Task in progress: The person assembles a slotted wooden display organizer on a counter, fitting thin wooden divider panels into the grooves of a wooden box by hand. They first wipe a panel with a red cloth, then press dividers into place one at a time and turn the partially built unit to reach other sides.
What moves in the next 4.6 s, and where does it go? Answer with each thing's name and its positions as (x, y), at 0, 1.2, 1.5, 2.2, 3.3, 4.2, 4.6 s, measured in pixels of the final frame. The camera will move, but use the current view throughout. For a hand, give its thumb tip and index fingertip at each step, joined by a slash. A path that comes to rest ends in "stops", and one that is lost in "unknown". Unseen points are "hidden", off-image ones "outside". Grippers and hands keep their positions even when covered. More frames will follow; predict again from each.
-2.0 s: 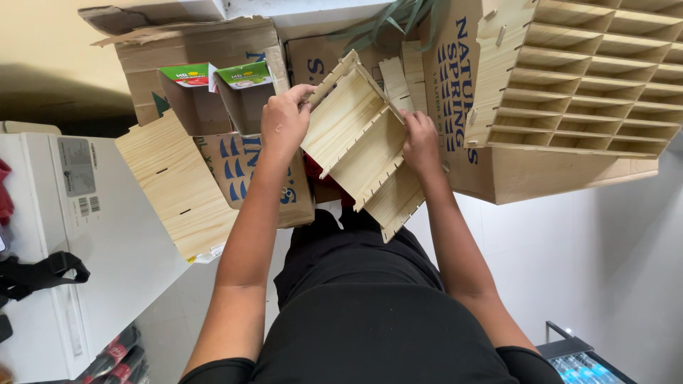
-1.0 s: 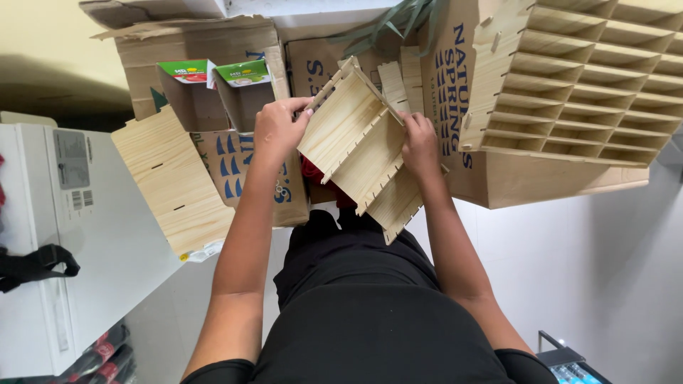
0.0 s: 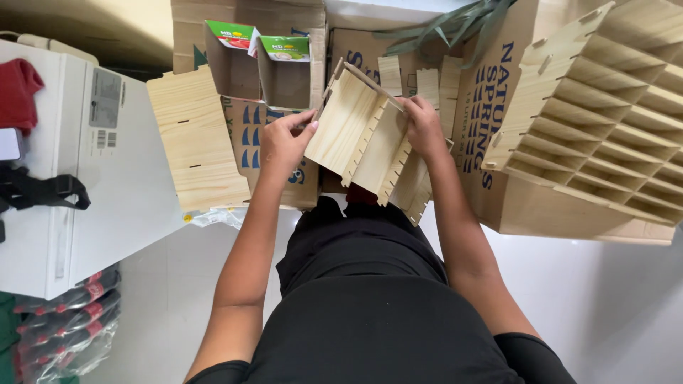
left hand: (316, 123)/(312, 109) (335, 116)/(331, 85) (332, 115)/(332, 81) (331, 111)/(332, 81) (328, 109)/(331, 84) (329, 112)/(334, 83) (334, 113)/(334, 83)
right hand: (410, 114)/(397, 97) (391, 115)/(385, 101) (396, 115)/(380, 85) (398, 117)/(376, 92) (394, 118)/(376, 94) (397, 119)/(372, 96) (401, 122)/(371, 97)

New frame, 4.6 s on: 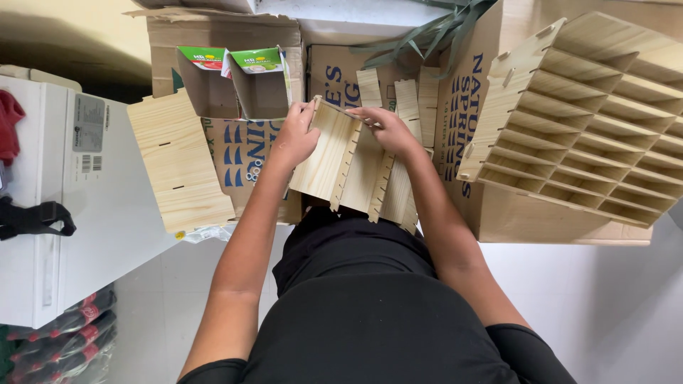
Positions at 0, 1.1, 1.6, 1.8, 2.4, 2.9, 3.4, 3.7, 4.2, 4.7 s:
partly assembled wooden organizer: (355, 165) (361, 169) (367, 165) (366, 155) (387, 129) (379, 132) (378, 132) (380, 136) stops
left hand: (313, 128)/(313, 100) (324, 117)/(316, 95) (321, 140)/(309, 97) (313, 163)/(294, 113) (338, 194)/(327, 177) (337, 202)/(332, 169) (340, 200)/(346, 180) (341, 201)/(349, 180) (335, 199)/(348, 184) (336, 197)/(363, 193)
right hand: (379, 134)/(348, 111) (416, 142)/(416, 144) (393, 165)/(402, 167) (394, 158)/(403, 148) (406, 128)/(412, 113) (400, 130)/(404, 110) (399, 142)/(404, 122) (386, 179)/(383, 167) (380, 172)/(370, 149) (392, 193)/(402, 171)

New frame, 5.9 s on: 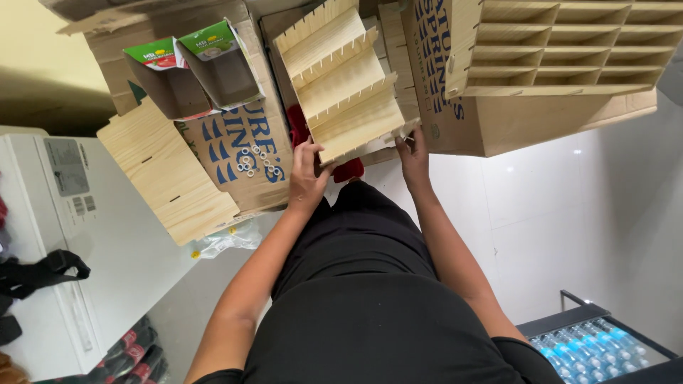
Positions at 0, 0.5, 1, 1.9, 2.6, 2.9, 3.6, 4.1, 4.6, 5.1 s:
partly assembled wooden organizer: (341, 87) (338, 88) (317, 89) (317, 89) (317, 89) (310, 83) (327, 75) (354, 80) (353, 76) (352, 73)
small white rubber ring: hidden hidden hidden hidden (260, 152) (284, 146) (320, 112) (347, 115) (342, 108) (355, 113)
left hand: (333, 164)/(319, 148) (332, 169)/(321, 143) (261, 166)/(258, 163) (240, 154)/(235, 150) (243, 152)/(237, 155) (267, 151)/(261, 152) (305, 117)/(303, 118) (343, 116)/(338, 118) (345, 105)/(339, 106) (356, 110)/(347, 111)
right hand: (397, 138)/(405, 122) (404, 156)/(407, 123) (329, 144)/(316, 131) (245, 146)/(242, 136) (253, 135)/(251, 131) (273, 120)/(288, 115) (327, 96)/(331, 100) (368, 90)/(354, 89) (365, 90)/(374, 69) (356, 109)/(362, 108)

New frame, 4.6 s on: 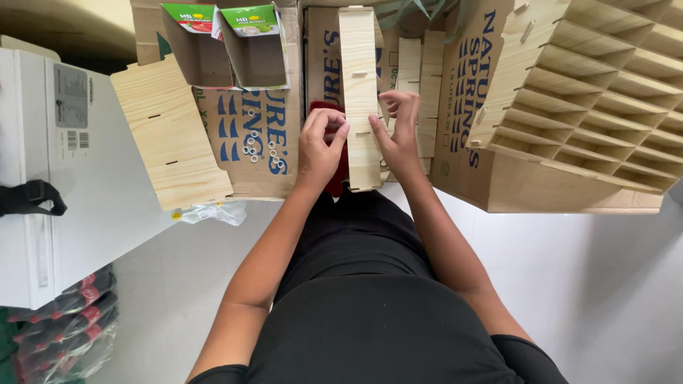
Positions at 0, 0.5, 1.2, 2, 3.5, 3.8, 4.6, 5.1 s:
partly assembled wooden organizer: (362, 99) (361, 97) (364, 98) (364, 97) (343, 98) (343, 101) (351, 102) (356, 100)
small white rubber ring: (347, 123) (358, 129) (363, 131) (357, 125) stops
left hand: (348, 125)/(342, 124) (358, 132)/(349, 131) (361, 131)/(353, 131) (357, 128)/(344, 127) (265, 152)/(257, 152) (258, 151)/(256, 150) (327, 172)/(328, 173) (344, 153)/(344, 153)
right hand: (371, 115)/(384, 97) (358, 131)/(364, 131) (364, 131)/(376, 135) (395, 129)/(402, 132) (359, 120)/(363, 122) (358, 119)/(365, 123) (364, 113)/(367, 118) (377, 193)/(376, 165)

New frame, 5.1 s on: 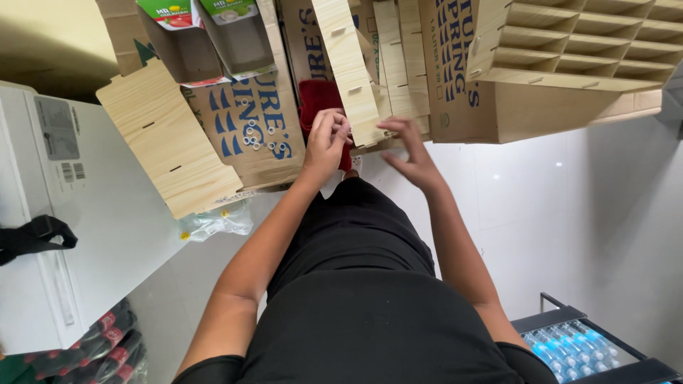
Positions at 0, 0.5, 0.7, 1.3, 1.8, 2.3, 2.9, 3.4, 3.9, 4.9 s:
partly assembled wooden organizer: (350, 64) (351, 56) (355, 73) (384, 115) (374, 87) (378, 78) (381, 73) (375, 74) (374, 78) (363, 83)
small white rubber ring: (354, 91) (350, 72) (348, 74) hidden hidden hidden hidden hidden hidden hidden
small white rubber ring: hidden hidden hidden (312, 94) (302, 49) (305, 36) (311, 24) (310, 24) (293, 32) (298, 32)
left hand: (347, 122)/(347, 123) (349, 107)/(344, 113) (342, 108)/(345, 114) (304, 90)/(313, 95) (298, 47)/(292, 58) (306, 37)/(298, 47) (309, 26)/(303, 37) (306, 26)/(299, 37) (297, 31)/(289, 44) (290, 36)/(283, 45)
right hand: (387, 156)/(382, 126) (385, 128)/(376, 111) (387, 126)/(379, 110) (340, 76)/(335, 65) (314, 45)/(297, 18) (313, 42)/(313, 26) (319, 14)/outside (330, 8)/outside (298, 41)/(311, 25) (310, 27)/(326, 7)

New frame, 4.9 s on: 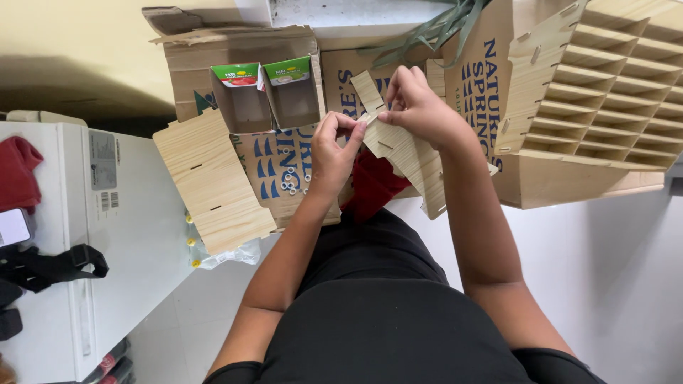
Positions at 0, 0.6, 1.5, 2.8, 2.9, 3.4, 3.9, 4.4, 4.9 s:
partly assembled wooden organizer: (414, 158) (415, 160) (424, 161) (437, 162) (433, 161) (422, 166) (422, 164) (423, 139) (417, 146)
small white rubber ring: (369, 119) (365, 121) (376, 117) (384, 119) (381, 120) hidden hidden hidden hidden
left hand: (364, 123)/(355, 128) (356, 120)/(345, 127) (367, 112)/(363, 125) (380, 126)/(372, 125) (380, 127)/(371, 128) (367, 139)/(367, 120) (369, 131)/(364, 121) (318, 152)/(318, 147) (309, 174)/(303, 173)
right hand: (378, 115)/(394, 102) (391, 127)/(377, 119) (398, 138)/(385, 127) (399, 124)/(391, 122) (404, 126)/(397, 121) (407, 127)/(402, 125) (393, 130)/(383, 117) (389, 153)/(387, 122) (416, 150)/(407, 134)

